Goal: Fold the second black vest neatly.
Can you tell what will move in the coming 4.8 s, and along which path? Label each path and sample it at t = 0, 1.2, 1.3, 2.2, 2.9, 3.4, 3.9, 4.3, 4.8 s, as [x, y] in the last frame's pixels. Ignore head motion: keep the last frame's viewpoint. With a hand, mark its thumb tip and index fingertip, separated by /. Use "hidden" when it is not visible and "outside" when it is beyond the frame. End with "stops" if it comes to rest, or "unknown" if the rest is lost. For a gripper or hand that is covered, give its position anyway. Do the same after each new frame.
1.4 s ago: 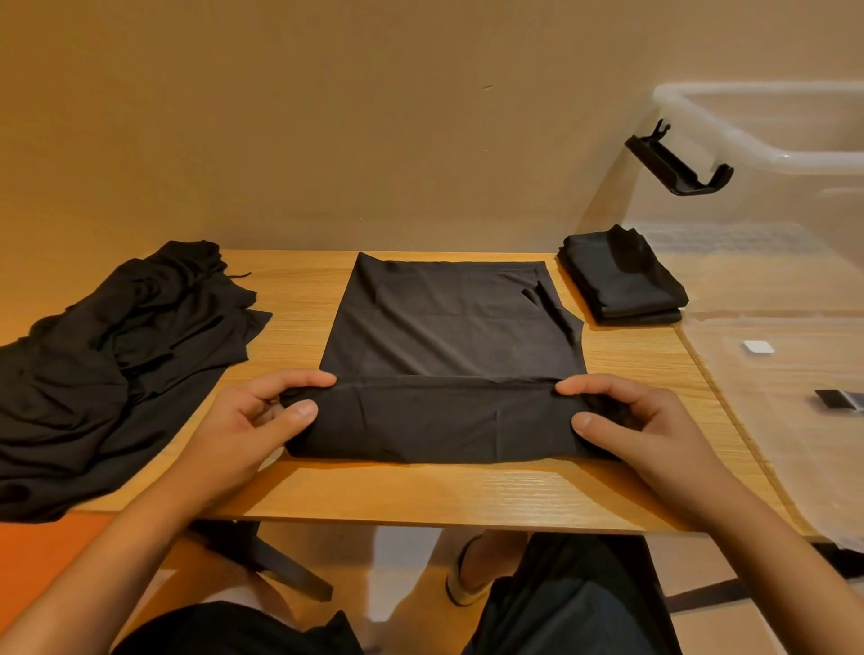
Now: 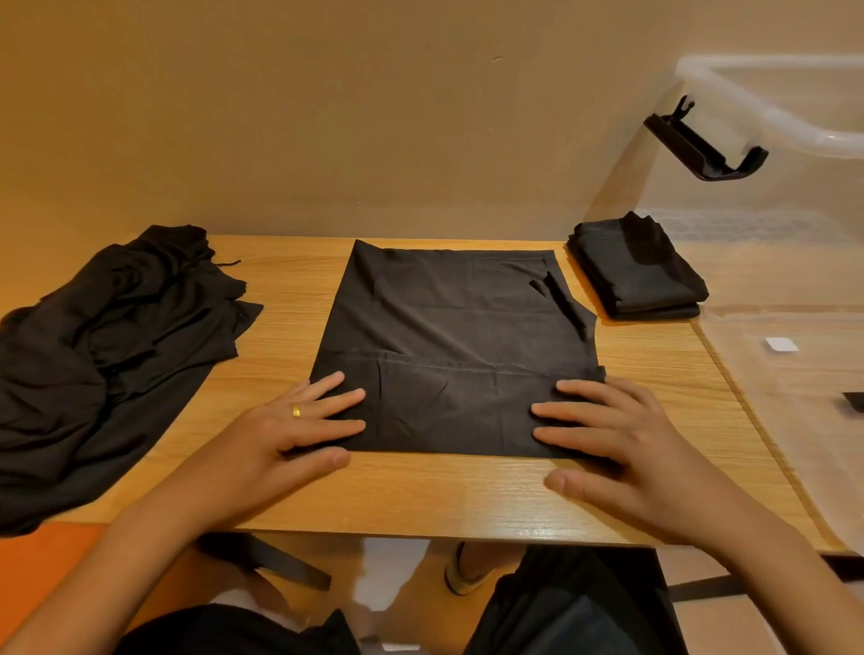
black vest: [455, 354] [450, 384] [453, 383] [456, 383] [459, 382] [450, 396] [455, 388] stops
left hand: [347, 455]/[372, 422] [435, 453]/[423, 383] [426, 459]/[404, 384] [366, 452]/[342, 380] [333, 297]/[328, 310] [336, 273]/[330, 283] [312, 257]/[306, 256] [313, 258]/[316, 256] [315, 258]/[330, 256]
right hand: [550, 474]/[527, 434] [460, 454]/[448, 391] [479, 457]/[463, 388] [541, 433]/[524, 372] [539, 266]/[534, 260] [514, 266]/[529, 270] [525, 246]/[519, 248] [536, 240]/[529, 243] [529, 244]/[521, 239]

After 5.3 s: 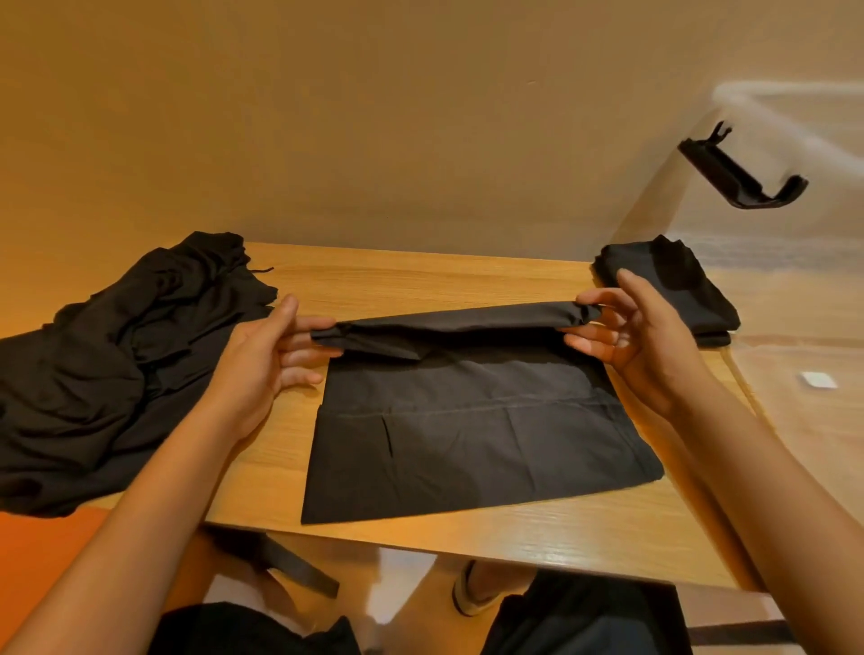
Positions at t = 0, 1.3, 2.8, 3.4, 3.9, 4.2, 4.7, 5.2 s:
black vest: [473, 408] [473, 413] [477, 417] [471, 416] [471, 415] [473, 415] [473, 418] [468, 385]
left hand: [299, 291]/[333, 319] [336, 387]/[348, 380] [397, 381]/[369, 331] [415, 375]/[406, 329] [358, 387]/[344, 335] [329, 317]/[318, 303] [358, 352]/[344, 351] [360, 309]/[356, 285]
right hand: [614, 272]/[576, 299] [576, 371]/[562, 361] [527, 363]/[524, 313] [495, 368]/[483, 324] [535, 347]/[520, 316] [553, 327]/[550, 321] [555, 331]/[561, 331] [555, 298]/[560, 267]

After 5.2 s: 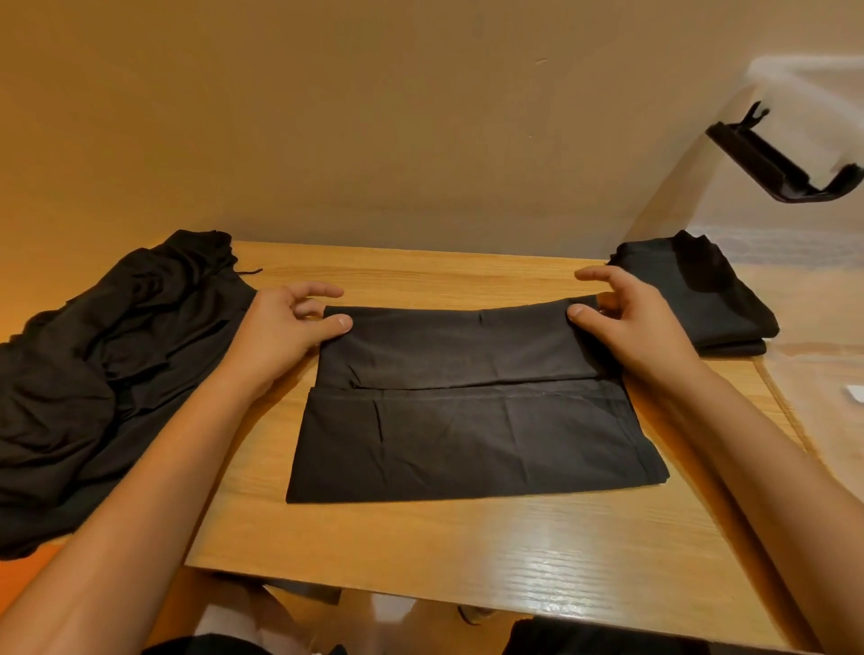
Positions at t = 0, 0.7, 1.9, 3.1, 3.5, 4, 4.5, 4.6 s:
black vest: [473, 401] [458, 356] [457, 400] [448, 396] [450, 398] [451, 396] [461, 394] [458, 394]
left hand: [352, 318]/[348, 291] [335, 280]/[341, 264] [303, 408]/[317, 394] [415, 391]/[414, 336] [372, 387]/[368, 331] [346, 393]/[354, 338] [384, 346]/[384, 352] [365, 351]/[368, 355]
right hand: [569, 304]/[573, 269] [577, 279]/[570, 275] [614, 419]/[597, 405] [459, 405]/[450, 354] [527, 418]/[516, 352] [560, 421]/[539, 352] [576, 360]/[594, 356] [570, 360]/[582, 354]

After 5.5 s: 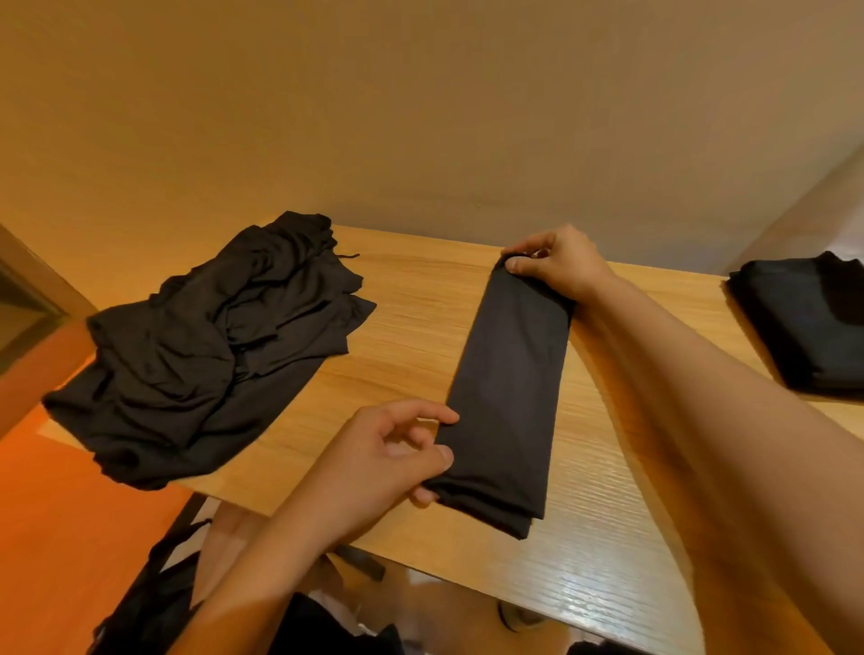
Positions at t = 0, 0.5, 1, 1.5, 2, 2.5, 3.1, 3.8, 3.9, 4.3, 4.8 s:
black vest: [505, 392] [507, 386] [506, 388] [512, 377] [518, 381] [547, 408] [545, 391] [539, 388] [540, 388] [535, 379] [522, 360]
left hand: [447, 450]/[459, 416] [415, 466]/[457, 438] [452, 441]/[465, 417] [464, 407]/[482, 388] [466, 405]/[489, 386] [511, 400]/[522, 402] [492, 350]/[495, 352] [493, 359]/[506, 328] [496, 358]/[509, 327] [488, 355]/[500, 308] [491, 319]/[491, 287]
right hand: [502, 259]/[499, 252] [534, 461]/[517, 434] [516, 557]/[499, 458] [516, 490]/[510, 437] [557, 436]/[540, 432] [606, 407]/[582, 403] [600, 358]/[614, 337] [595, 358]/[588, 357] [592, 355]/[578, 353] [561, 362]/[562, 300] [540, 334]/[537, 286]

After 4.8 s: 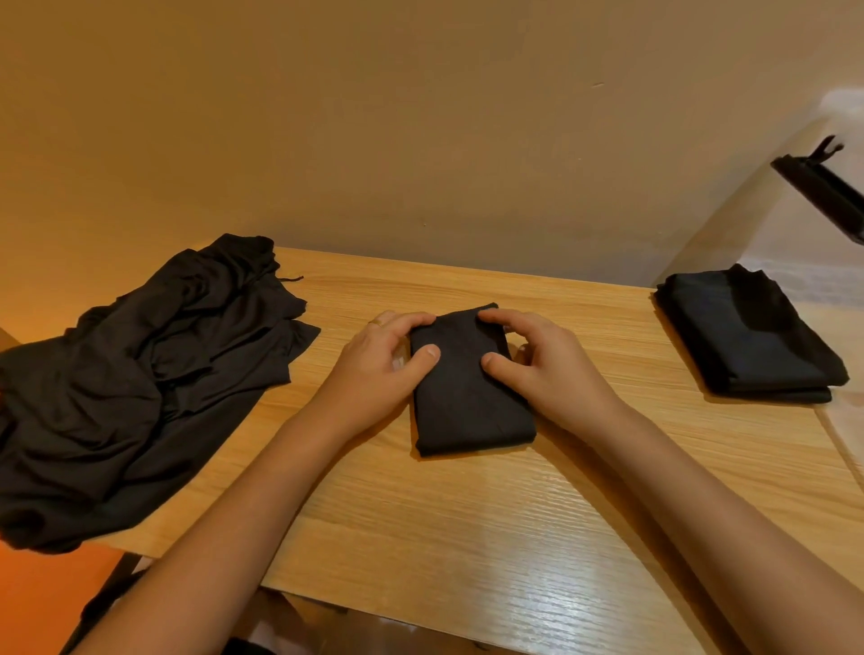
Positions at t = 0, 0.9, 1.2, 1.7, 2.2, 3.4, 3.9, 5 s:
black vest: [468, 381] [464, 384] [466, 384] [485, 384] [493, 381] [505, 398] [544, 361] [774, 315]
left hand: [435, 341]/[435, 308] [456, 358]/[455, 317] [456, 367]/[451, 314] [390, 341]/[385, 345] [450, 357]/[428, 343] [460, 396]/[449, 292] [484, 323]/[469, 270] [721, 270]/[757, 255]
right hand: [484, 354]/[479, 306] [477, 376]/[476, 323] [473, 395]/[479, 333] [566, 346]/[573, 330] [533, 389]/[545, 313] [550, 393]/[565, 300] [602, 358]/[641, 320] [769, 361]/[829, 318]

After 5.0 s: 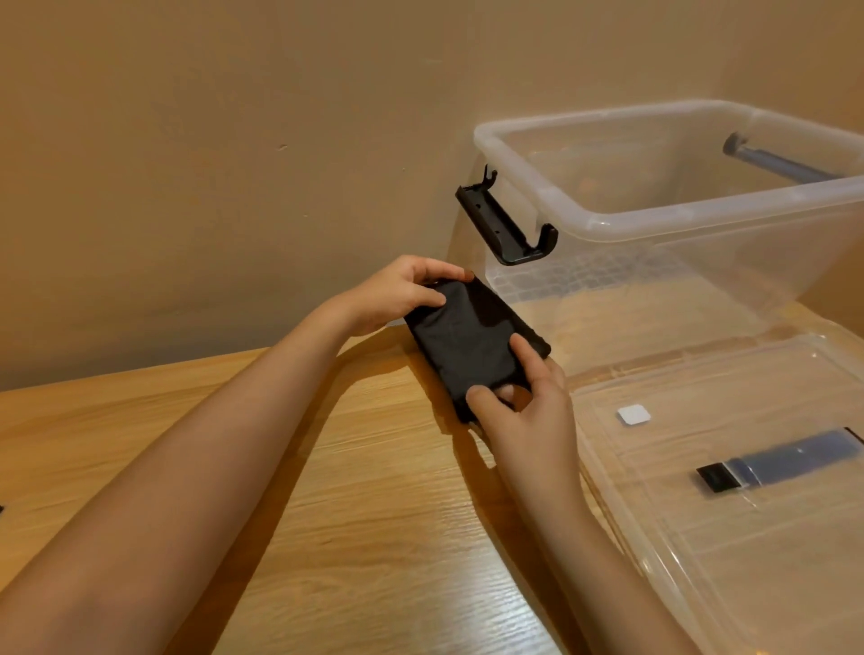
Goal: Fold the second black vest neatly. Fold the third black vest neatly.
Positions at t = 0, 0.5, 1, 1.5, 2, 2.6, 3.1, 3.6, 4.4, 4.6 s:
black vest: [473, 340] [488, 344] [483, 347] [467, 343] [411, 369] hidden hidden hidden hidden hidden
left hand: [444, 299]/[470, 277] [467, 300]/[487, 280] [487, 314]/[497, 289] [418, 327]/[422, 286] [14, 494]/[34, 449] outside outside outside outside outside
right hand: [475, 388]/[516, 329] [489, 390]/[527, 342] [485, 362]/[496, 323] [476, 365]/[484, 322] [116, 449]/[118, 435] outside outside outside outside outside

